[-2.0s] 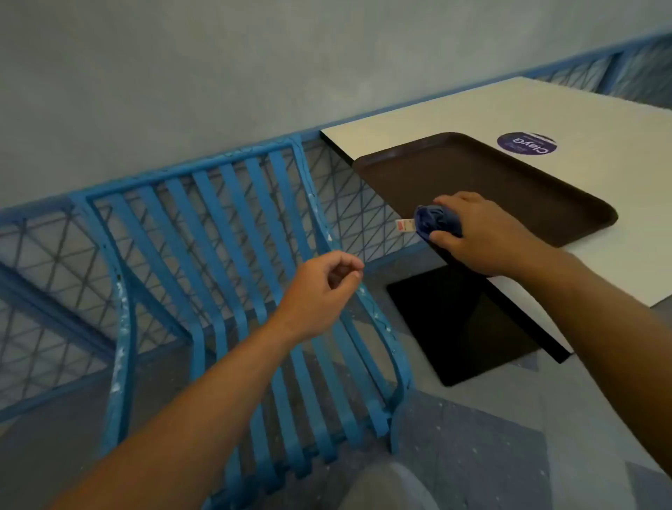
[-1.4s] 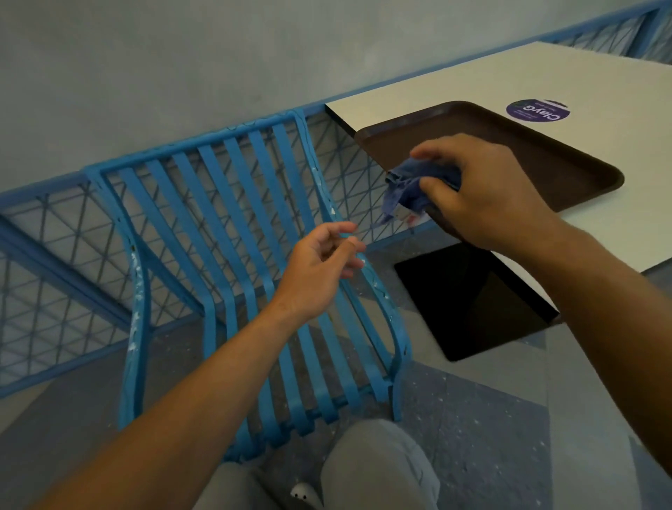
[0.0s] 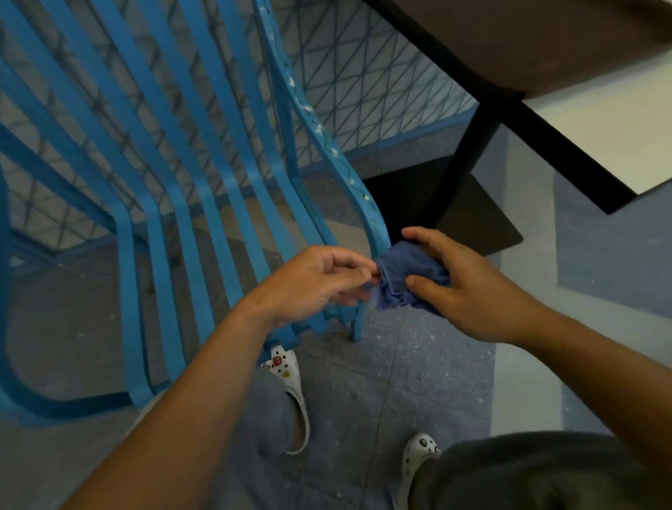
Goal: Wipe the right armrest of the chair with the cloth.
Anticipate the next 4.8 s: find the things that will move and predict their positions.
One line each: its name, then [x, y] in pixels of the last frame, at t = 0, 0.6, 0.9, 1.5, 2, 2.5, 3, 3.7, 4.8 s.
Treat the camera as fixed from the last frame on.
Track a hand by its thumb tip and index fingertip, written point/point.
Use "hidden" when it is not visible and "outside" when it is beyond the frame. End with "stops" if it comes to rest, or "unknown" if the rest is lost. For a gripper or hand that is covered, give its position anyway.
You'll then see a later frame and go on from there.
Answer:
blue cloth: [410, 273] [421, 209] [394, 221] [398, 217] [417, 204] [402, 214] [392, 213] [402, 211] [383, 189]
left hand: [365, 272]/[379, 272] [354, 212]/[357, 213] [365, 215]/[360, 218] [356, 216]/[359, 222] [359, 211]/[360, 217] [354, 207]/[356, 211] [354, 212]/[354, 209] [352, 203]/[349, 199] [336, 170]/[330, 164]
right hand: [408, 277]/[401, 227] [405, 208]/[414, 179] [378, 222]/[379, 207] [384, 212]/[384, 203] [404, 195]/[406, 186] [384, 210]/[390, 203] [375, 205]/[382, 202] [384, 202]/[393, 197] [366, 181]/[377, 174]

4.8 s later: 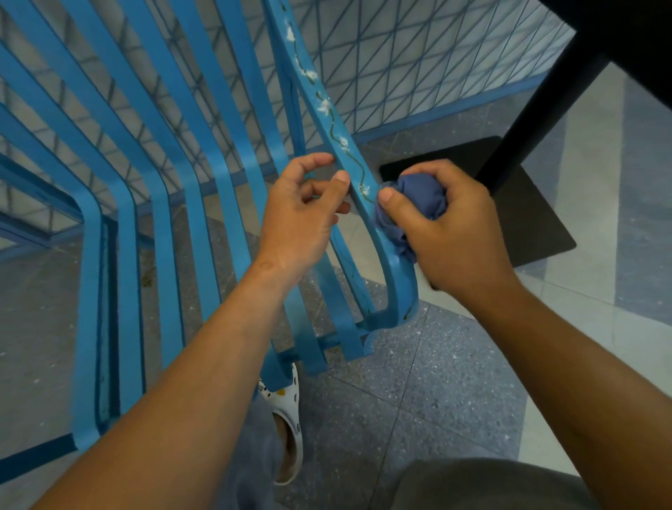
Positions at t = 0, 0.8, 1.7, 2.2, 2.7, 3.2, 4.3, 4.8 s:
blue cloth: [412, 205] [384, 208] [398, 231] [389, 218] [381, 185] [358, 151] [355, 96] [339, 97]
left hand: [344, 171]/[335, 160] [327, 169]/[331, 156] [326, 151]/[335, 155] [326, 144]/[322, 138] [321, 147]/[328, 143] [318, 143]/[329, 143] [280, 123]/[321, 145] [292, 130]/[325, 144]
right hand: [386, 192]/[404, 181] [378, 192]/[368, 173] [385, 214]/[375, 197] [368, 213]/[384, 213] [361, 172]/[386, 189] [334, 143]/[364, 155] [355, 69]/[362, 93] [319, 81]/[340, 104]

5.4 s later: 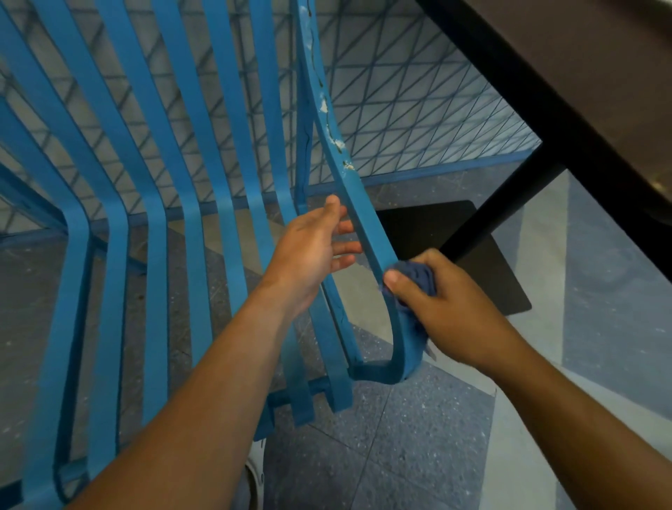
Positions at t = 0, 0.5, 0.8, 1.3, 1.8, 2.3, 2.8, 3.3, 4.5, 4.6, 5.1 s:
blue cloth: [414, 284] [361, 157] [372, 180] [369, 147] [362, 140] [366, 150] [372, 136] [354, 132] [354, 148] [351, 147] [332, 162]
left hand: [335, 194]/[356, 208] [352, 211]/[352, 209] [328, 200]/[344, 207] [360, 213]/[342, 196] [353, 215]/[345, 196] [366, 224]/[349, 208] [357, 227]/[353, 211] [351, 218]/[349, 199] [392, 241]/[339, 193] [392, 242]/[341, 194] [359, 270]/[319, 211]
right hand: [388, 271]/[397, 277] [351, 143]/[357, 165] [353, 167]/[366, 180] [363, 133]/[373, 141] [352, 133]/[351, 132] [361, 137]/[357, 129] [363, 122]/[362, 112] [344, 121]/[341, 110] [340, 144]/[338, 127] [340, 143]/[339, 125] [323, 156]/[323, 142]

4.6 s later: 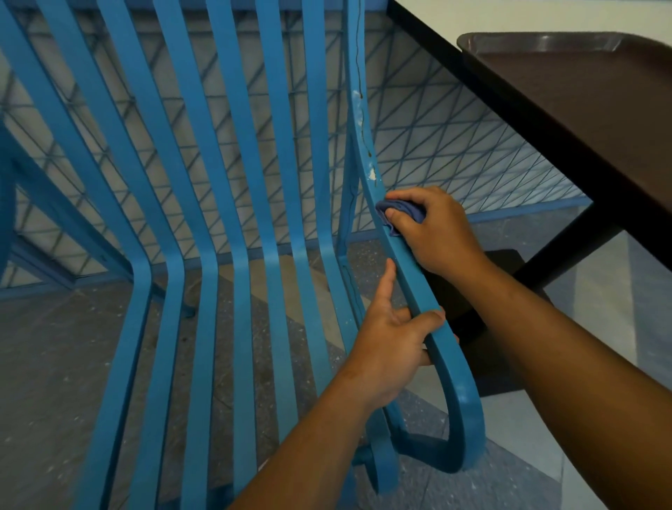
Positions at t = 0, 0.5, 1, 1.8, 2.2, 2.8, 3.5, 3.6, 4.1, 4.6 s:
blue cloth: [400, 212] [382, 229] [369, 246] [396, 194] [381, 185] [371, 180] [359, 173] [364, 195] [360, 149] [360, 166]
left hand: [446, 313]/[390, 259] [413, 343]/[369, 277] [391, 344]/[360, 290] [377, 310]/[362, 275] [378, 308]/[361, 272] [377, 310]/[361, 274] [379, 308]/[362, 271] [379, 308]/[363, 271] [381, 309]/[362, 271] [382, 306]/[361, 257]
right hand: [389, 209]/[388, 193] [374, 224]/[373, 210] [360, 243]/[358, 224] [392, 183]/[392, 169] [375, 175]/[377, 163] [364, 162]/[369, 156] [349, 167]/[356, 168] [353, 189]/[361, 190] [349, 143]/[355, 141] [350, 157]/[355, 156]

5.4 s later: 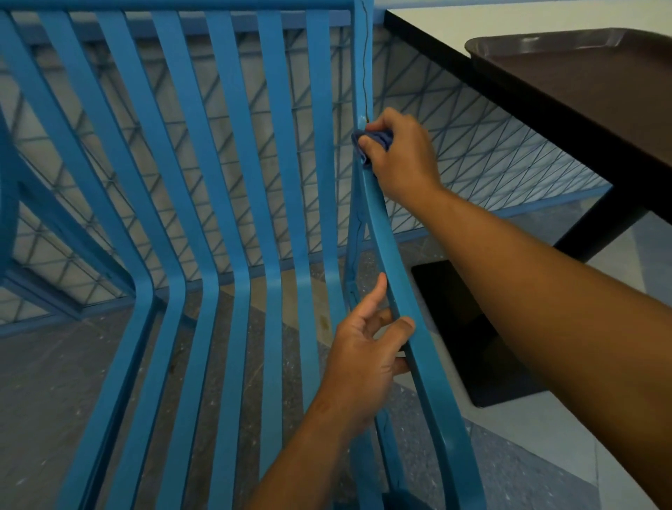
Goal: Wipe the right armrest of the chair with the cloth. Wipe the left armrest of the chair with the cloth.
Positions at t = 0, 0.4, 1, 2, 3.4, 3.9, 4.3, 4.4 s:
blue cloth: [371, 143] [377, 174] [357, 162] [384, 218] [470, 461] [443, 431] [434, 406] [433, 404]
left hand: [411, 319]/[385, 271] [408, 309]/[384, 271] [407, 311]/[385, 272] [371, 283]/[392, 285] [381, 395]/[415, 389] [362, 427]/[397, 433] [194, 509]/[218, 503] outside
right hand: [362, 135]/[369, 135] [367, 168]/[374, 169] [347, 157]/[355, 147] [377, 209]/[389, 207] [448, 439]/[471, 443] [423, 421]/[447, 416] [416, 416]/[434, 399] [418, 417]/[432, 398]

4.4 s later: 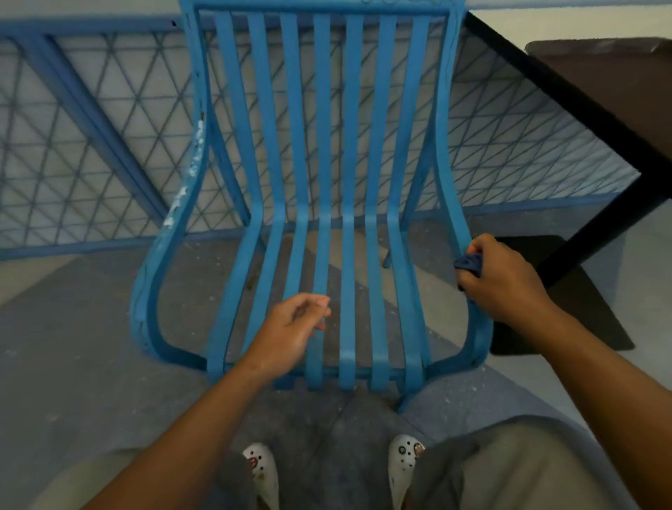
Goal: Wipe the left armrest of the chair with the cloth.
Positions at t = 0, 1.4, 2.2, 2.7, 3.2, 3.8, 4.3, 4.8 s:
blue cloth: [468, 265] [271, 310] [313, 328] [339, 312] [247, 302] [246, 279] [244, 287] [247, 287]
left hand: [321, 303]/[330, 304] [150, 277]/[138, 263] [192, 296]/[196, 294] [225, 305]/[243, 311] [222, 265]/[235, 267] [218, 268]/[230, 252] [214, 268]/[228, 249] [213, 252]/[230, 249]
right hand: [457, 273]/[468, 261] [263, 311]/[272, 294] [317, 339]/[316, 316] [332, 315]/[336, 310] [232, 298]/[228, 290] [235, 273]/[225, 268] [231, 286]/[227, 276] [233, 287]/[229, 276]

